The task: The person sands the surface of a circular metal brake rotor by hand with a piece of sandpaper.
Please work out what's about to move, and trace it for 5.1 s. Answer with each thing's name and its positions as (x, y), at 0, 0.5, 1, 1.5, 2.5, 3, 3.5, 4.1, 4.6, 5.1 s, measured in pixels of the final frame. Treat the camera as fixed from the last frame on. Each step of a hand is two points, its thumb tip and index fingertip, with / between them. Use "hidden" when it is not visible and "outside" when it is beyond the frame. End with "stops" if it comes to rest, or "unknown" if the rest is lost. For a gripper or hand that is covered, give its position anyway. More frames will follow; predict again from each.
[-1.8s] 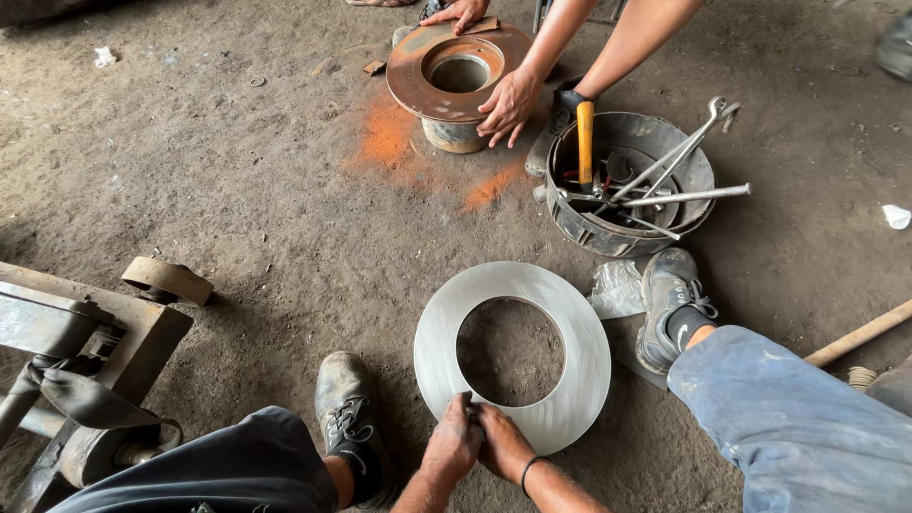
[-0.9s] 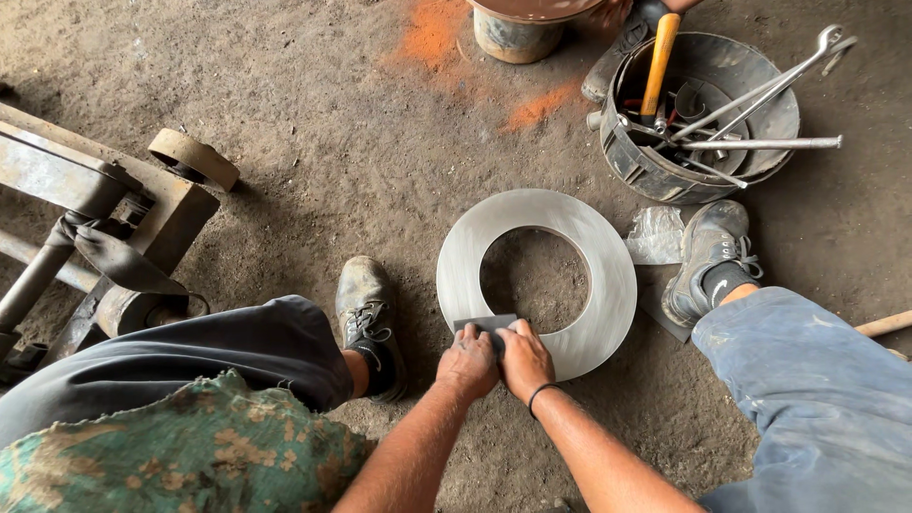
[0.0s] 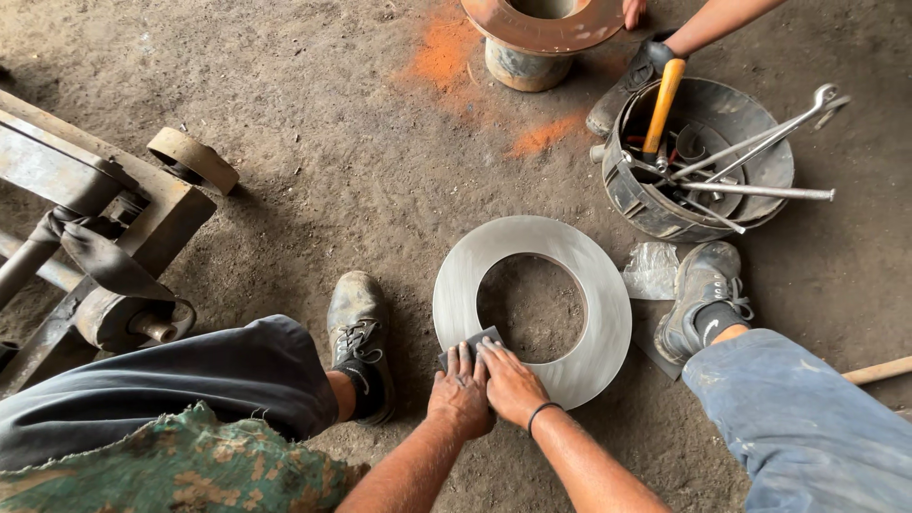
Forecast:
dark gray folded sandpaper: (472, 348) (467, 341) (460, 262) (464, 339) (465, 337) (462, 267) (467, 347) (461, 291) (468, 344) (464, 320)
left hand: (484, 411)/(475, 353) (481, 402)/(469, 346) (478, 310)/(460, 265) (479, 411)/(463, 351) (484, 401)/(466, 340) (476, 302)/(462, 264) (488, 409)/(469, 351) (488, 345)/(463, 296) (483, 403)/(465, 349) (481, 367)/(461, 319)
right hand: (499, 375)/(485, 346) (484, 376)/(478, 345) (469, 284)/(465, 269) (480, 382)/(473, 346) (488, 381)/(477, 345) (478, 290)/(474, 265) (490, 384)/(480, 351) (482, 322)/(471, 295) (492, 380)/(478, 344) (480, 347)/(471, 319)

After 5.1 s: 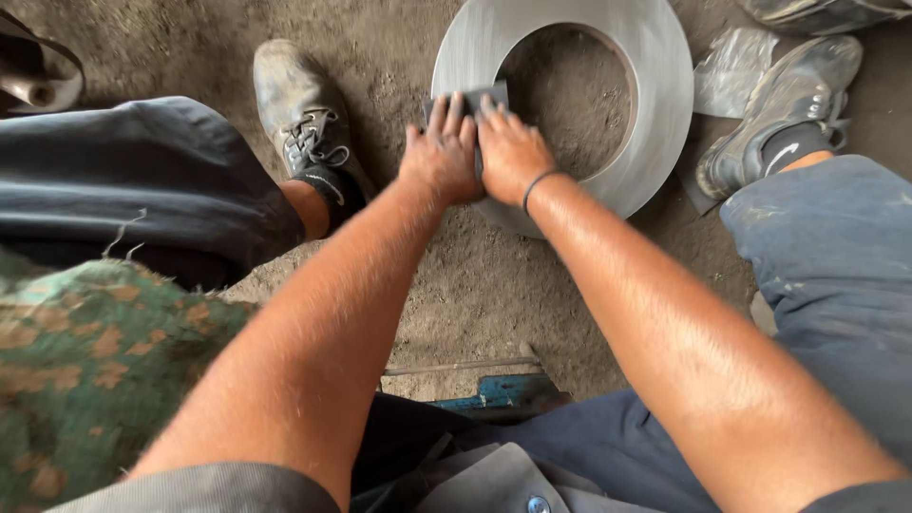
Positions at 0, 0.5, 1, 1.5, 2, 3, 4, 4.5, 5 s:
dark gray folded sandpaper: (470, 108) (478, 150) (475, 133) (488, 151) (490, 199) (495, 192) (477, 173) stops
left hand: (487, 174)/(467, 106) (485, 229)/(474, 159) (488, 205)/(474, 138) (493, 234)/(485, 162) (499, 264)/(492, 198) (492, 273)/(493, 200) (489, 250)/(480, 178) (486, 259)/(481, 192) (486, 242)/(478, 178)
right hand: (488, 148)/(480, 109) (498, 206)/(490, 156) (500, 192)/(489, 141) (503, 219)/(500, 160) (512, 254)/(505, 205) (501, 265)/(508, 203) (506, 242)/(494, 183) (505, 241)/(494, 194) (510, 237)/(493, 183)

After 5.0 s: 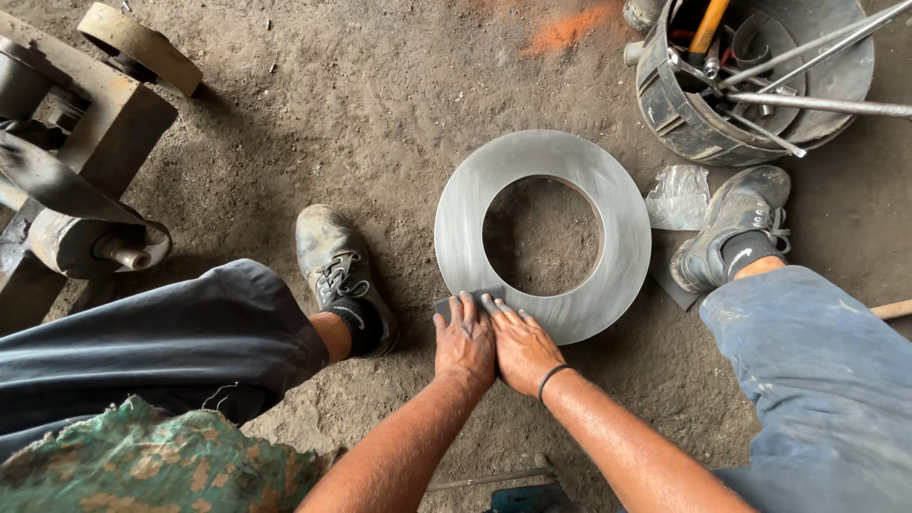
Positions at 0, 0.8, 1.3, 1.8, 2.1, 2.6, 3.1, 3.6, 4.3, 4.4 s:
dark gray folded sandpaper: (473, 304) (469, 283) (468, 293) (459, 256) (468, 303) (464, 277) (472, 306) (463, 265) (454, 274) (450, 258)
left hand: (487, 357)/(476, 302) (484, 331)/(474, 279) (482, 346)/(474, 285) (470, 291)/(466, 250) (482, 359)/(475, 300) (477, 325)/(470, 274) (485, 357)/(478, 300) (479, 305)/(470, 259) (468, 324)/(458, 273) (464, 303)/(456, 257)
right hand: (506, 350)/(488, 306) (501, 324)/(484, 287) (501, 337)/(486, 299) (486, 296)/(475, 263) (499, 349)/(485, 309) (496, 322)/(483, 284) (500, 358)/(488, 315) (499, 306)/(482, 271) (487, 323)/(469, 278) (484, 303)/(467, 264)

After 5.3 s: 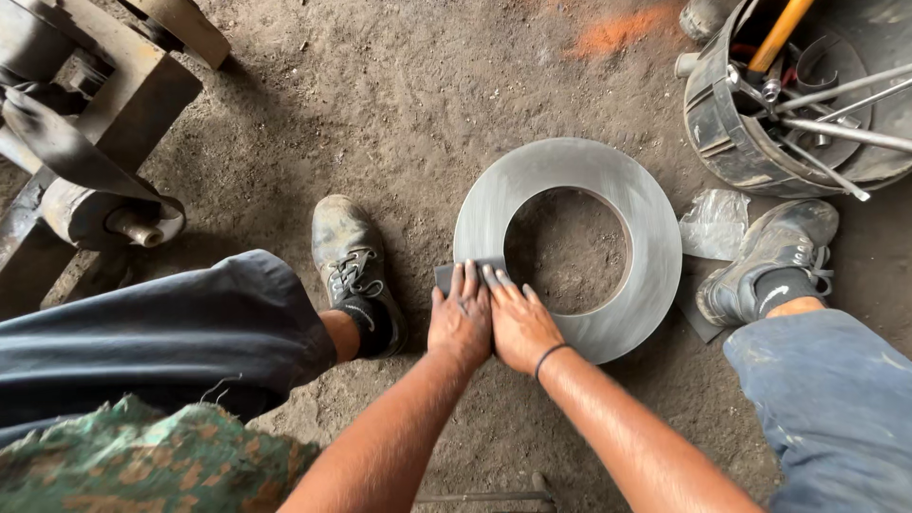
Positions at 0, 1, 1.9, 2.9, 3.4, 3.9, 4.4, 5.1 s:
dark gray folded sandpaper: (473, 272) (480, 267) (486, 290) (484, 294) (485, 206) (481, 294) (481, 235) (482, 295)
left hand: (486, 323)/(483, 270) (494, 333)/(486, 268) (493, 351)/(492, 291) (491, 356)/(492, 292) (489, 256)/(491, 203) (486, 359)/(489, 297) (487, 294)/(489, 234) (492, 360)/(490, 295)
right hand: (506, 323)/(491, 281) (505, 325)/(496, 278) (510, 348)/(501, 302) (503, 358)/(500, 305) (500, 258)/(499, 211) (511, 359)/(500, 306) (499, 293)/(493, 250) (511, 354)/(499, 308)

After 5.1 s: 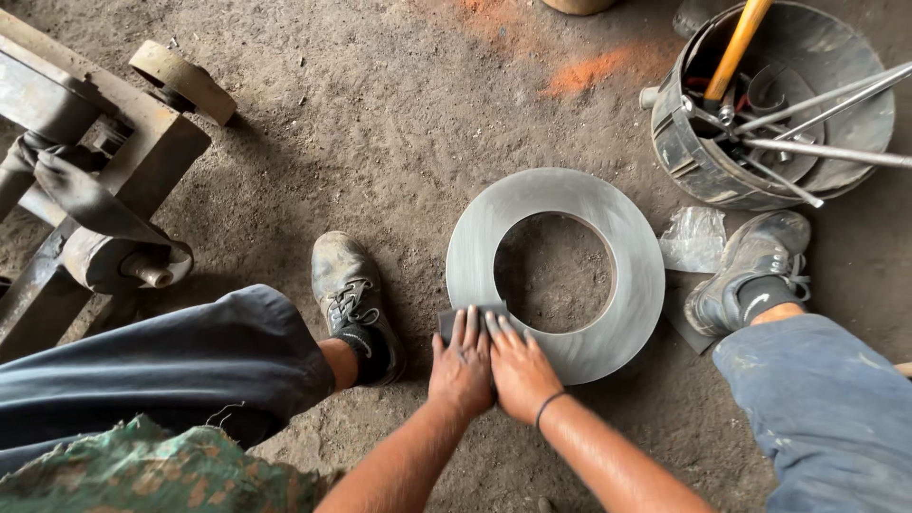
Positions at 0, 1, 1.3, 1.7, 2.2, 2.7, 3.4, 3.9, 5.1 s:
dark gray folded sandpaper: (476, 318) (470, 238) (474, 314) (471, 285) (474, 212) (475, 290) (474, 252) (495, 186) (567, 349)
left hand: (488, 380)/(483, 318) (478, 291)/(475, 240) (483, 371)/(481, 312) (476, 344)/(479, 286) (482, 259)/(480, 211) (482, 348)/(482, 292) (479, 308)/(482, 253) (503, 240)/(501, 184) (577, 414)/(570, 355)
right hand: (507, 373)/(493, 330) (486, 294)/(481, 250) (499, 384)/(490, 330) (500, 341)/(487, 299) (486, 266)/(484, 224) (502, 351)/(492, 310) (491, 306)/(487, 264) (501, 252)/(505, 193) (581, 383)/(571, 365)

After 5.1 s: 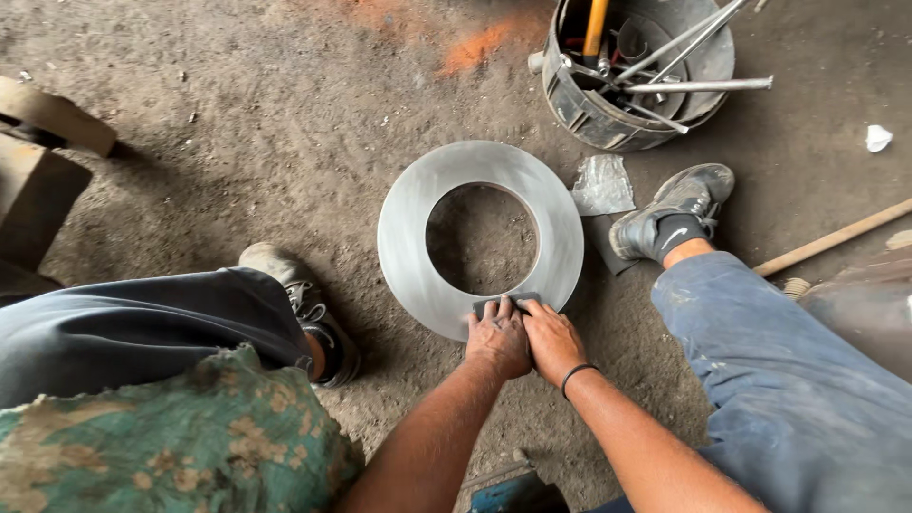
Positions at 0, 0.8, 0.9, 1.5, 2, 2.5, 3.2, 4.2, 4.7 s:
dark gray folded sandpaper: (509, 306) (509, 294) (508, 292) (546, 272) (553, 226) (555, 233) (545, 234) (544, 244) (504, 184)
left hand: (528, 362)/(513, 311) (502, 286)/(499, 280) (503, 284)/(499, 281) (483, 260)/(472, 260) (482, 263)/(469, 266) (483, 259)/(473, 266) (458, 185)/(437, 149) (454, 192)/(437, 145) (452, 194)/(438, 147)
right hand: (527, 333)/(515, 320) (518, 300)/(525, 291) (516, 300)/(521, 286) (547, 248)/(555, 245) (563, 196)/(569, 196) (555, 215)/(562, 204) (559, 204)/(562, 200) (558, 213)/(559, 207) (516, 146)/(518, 138)

